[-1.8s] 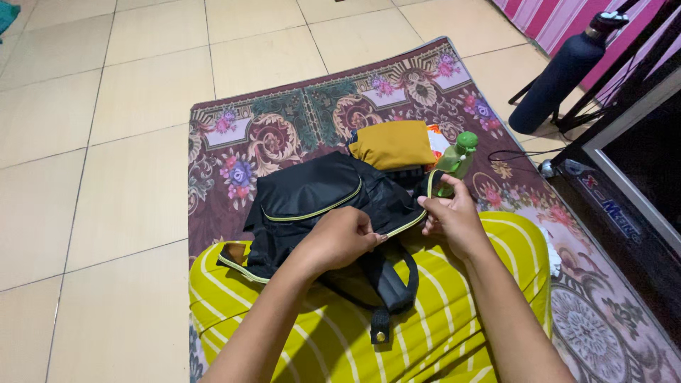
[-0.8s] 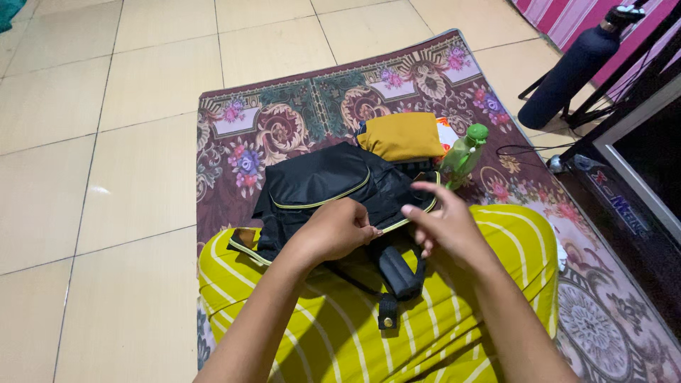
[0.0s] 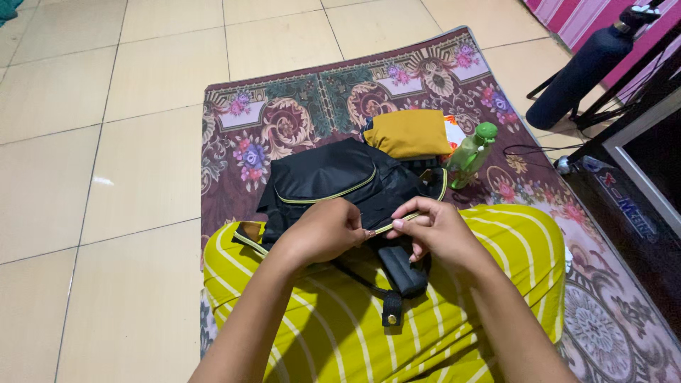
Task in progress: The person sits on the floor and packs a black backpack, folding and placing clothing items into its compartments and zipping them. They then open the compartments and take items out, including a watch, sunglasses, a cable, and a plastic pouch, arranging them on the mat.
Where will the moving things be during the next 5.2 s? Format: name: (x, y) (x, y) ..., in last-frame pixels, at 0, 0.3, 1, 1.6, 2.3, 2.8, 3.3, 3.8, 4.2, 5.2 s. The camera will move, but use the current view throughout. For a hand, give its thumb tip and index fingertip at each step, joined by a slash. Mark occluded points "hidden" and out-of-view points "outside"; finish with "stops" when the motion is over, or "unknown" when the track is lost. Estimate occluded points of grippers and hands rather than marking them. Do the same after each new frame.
black backpack: (338, 203) (339, 204) (339, 204) (340, 202) (342, 198) (345, 195) (339, 197) (336, 197) (335, 191) (331, 191)
left hand: (366, 236)/(350, 236) (358, 239)/(343, 239) (368, 242)/(344, 229) (351, 172)/(336, 163) (353, 170)/(347, 153) (347, 155)/(341, 137) (336, 166)/(349, 145) (350, 180)/(357, 137) (361, 174)/(356, 175) (358, 190)/(361, 180)
right hand: (395, 224)/(394, 219) (396, 222)/(396, 220) (400, 240)/(416, 233) (414, 267)/(410, 247) (412, 234)/(409, 230) (397, 319)/(374, 292) (391, 240)/(381, 232) (368, 189)/(369, 204) (370, 187)/(370, 193) (384, 205)/(379, 189)

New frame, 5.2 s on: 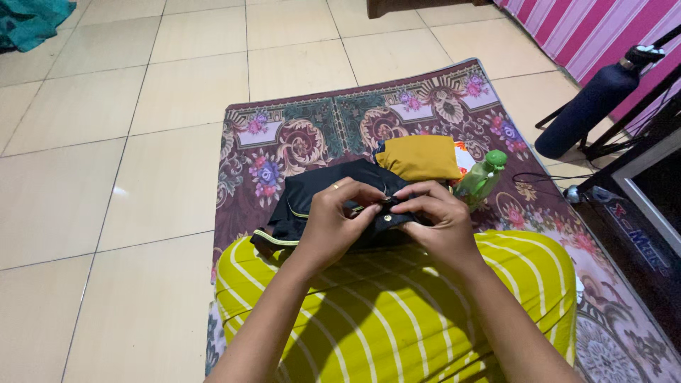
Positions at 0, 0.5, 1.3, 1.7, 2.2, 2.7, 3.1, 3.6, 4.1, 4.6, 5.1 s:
black backpack: (350, 206) (351, 204) (350, 200) (349, 201) (351, 201) (353, 230) (360, 231) (359, 243) (354, 243) (355, 245) (356, 239)
left hand: (376, 207)/(379, 198) (376, 210)/(380, 202) (378, 218)/(378, 203) (386, 215)/(380, 198) (382, 210)/(379, 204) (379, 321)/(395, 274) (388, 229)/(383, 226) (363, 179)/(345, 165) (359, 184)/(348, 166) (305, 189)/(293, 180) (297, 227)/(296, 217)
right hand: (400, 223)/(395, 207) (397, 217)/(387, 198) (397, 211)/(394, 197) (395, 211)/(393, 195) (392, 212)/(393, 202) (415, 265)/(402, 251) (400, 209)/(394, 204) (391, 190)/(380, 181) (385, 201)/(378, 187) (385, 202)/(382, 205) (389, 203)/(383, 202)

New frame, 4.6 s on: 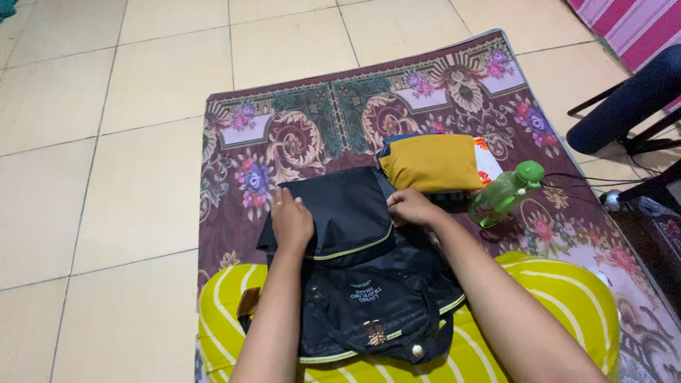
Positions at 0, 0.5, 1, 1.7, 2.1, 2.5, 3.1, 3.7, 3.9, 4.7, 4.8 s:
left hand: (296, 200)/(283, 189) (289, 245)/(288, 233) (286, 216)/(281, 197) (391, 229)/(380, 197) (380, 213)/(373, 195) (389, 228)/(388, 203) (350, 201)/(336, 179) (281, 208)/(283, 198) (287, 205)/(283, 188) (274, 217)/(275, 215) (276, 225)/(277, 224)
right hand: (390, 209)/(386, 212) (394, 212)/(387, 210) (397, 218)/(390, 205) (396, 220)/(383, 202) (399, 197)/(390, 183) (398, 197)/(387, 167) (393, 201)/(387, 182) (388, 228)/(371, 199) (388, 227)/(373, 200) (390, 231)/(371, 202) (391, 232)/(371, 202)

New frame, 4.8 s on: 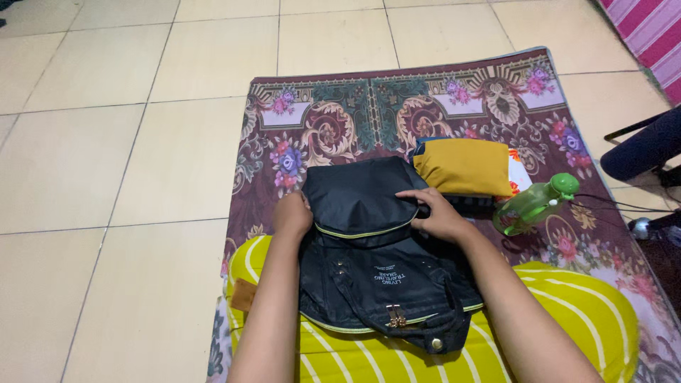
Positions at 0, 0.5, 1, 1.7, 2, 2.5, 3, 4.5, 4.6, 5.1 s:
left hand: (304, 207)/(304, 206) (307, 220)/(307, 219) (321, 233)/(321, 233) (337, 244)/(338, 219) (344, 239)/(342, 228) (346, 238)/(349, 225) (344, 233)/(347, 223) (358, 237)/(359, 220) (361, 234)/(363, 220) (358, 232)/(362, 220)
right hand: (415, 228)/(399, 197) (415, 228)/(399, 197) (415, 228)/(400, 197) (364, 244)/(374, 240) (346, 240)/(368, 249) (356, 238)/(360, 247) (356, 236)/(360, 243) (374, 232)/(378, 247) (373, 234)/(378, 248) (390, 232)/(393, 245)

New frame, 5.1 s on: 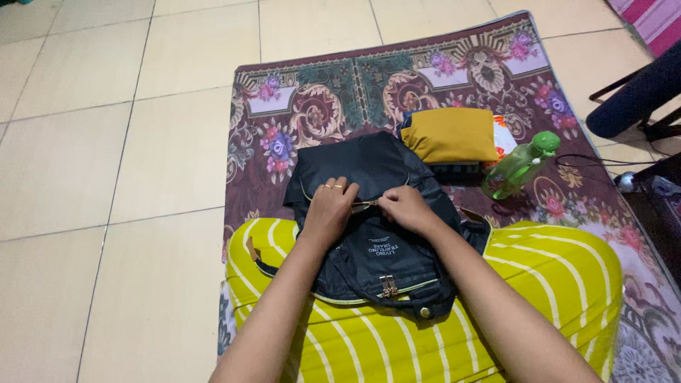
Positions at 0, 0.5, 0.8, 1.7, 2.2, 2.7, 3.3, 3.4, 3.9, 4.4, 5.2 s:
left hand: (349, 201)/(353, 189) (366, 203)/(364, 190) (365, 202)/(366, 184) (367, 201)/(366, 187) (373, 199)/(375, 181) (372, 190)/(378, 167) (375, 190)/(389, 168) (374, 192)/(387, 170) (376, 198)/(384, 171) (374, 197)/(384, 170) (368, 187)/(382, 166)
right hand: (381, 201)/(385, 213) (385, 198)/(389, 210) (385, 198)/(389, 211) (391, 196)/(398, 204) (393, 202)/(400, 204) (402, 195)/(410, 195) (417, 180)/(424, 183) (417, 180)/(425, 182) (411, 184)/(419, 187) (413, 184)/(420, 187) (416, 169)/(422, 170)

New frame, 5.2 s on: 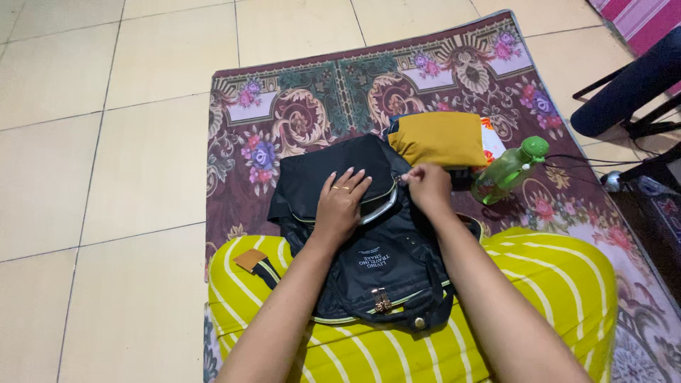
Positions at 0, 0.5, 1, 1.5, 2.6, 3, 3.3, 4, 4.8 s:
wristwatch with dark strap: hidden hidden hidden (347, 181) (362, 198) (368, 205) (391, 201) (464, 145) (452, 131)
left hand: (356, 199)/(369, 177) (354, 194)/(367, 168) (322, 196)/(330, 163) (283, 150)/(282, 145) (350, 189)/(335, 173) (352, 207)/(343, 195) (399, 215)/(393, 195) (458, 158)/(469, 122) (441, 134)/(443, 111)
right hand: (404, 176)/(410, 177) (388, 146)/(392, 139) (395, 168)/(368, 141) (377, 124)/(376, 119) (380, 196)/(385, 187) (379, 197)/(379, 189) (423, 190)/(418, 185) (480, 153)/(475, 136) (465, 126)/(466, 120)

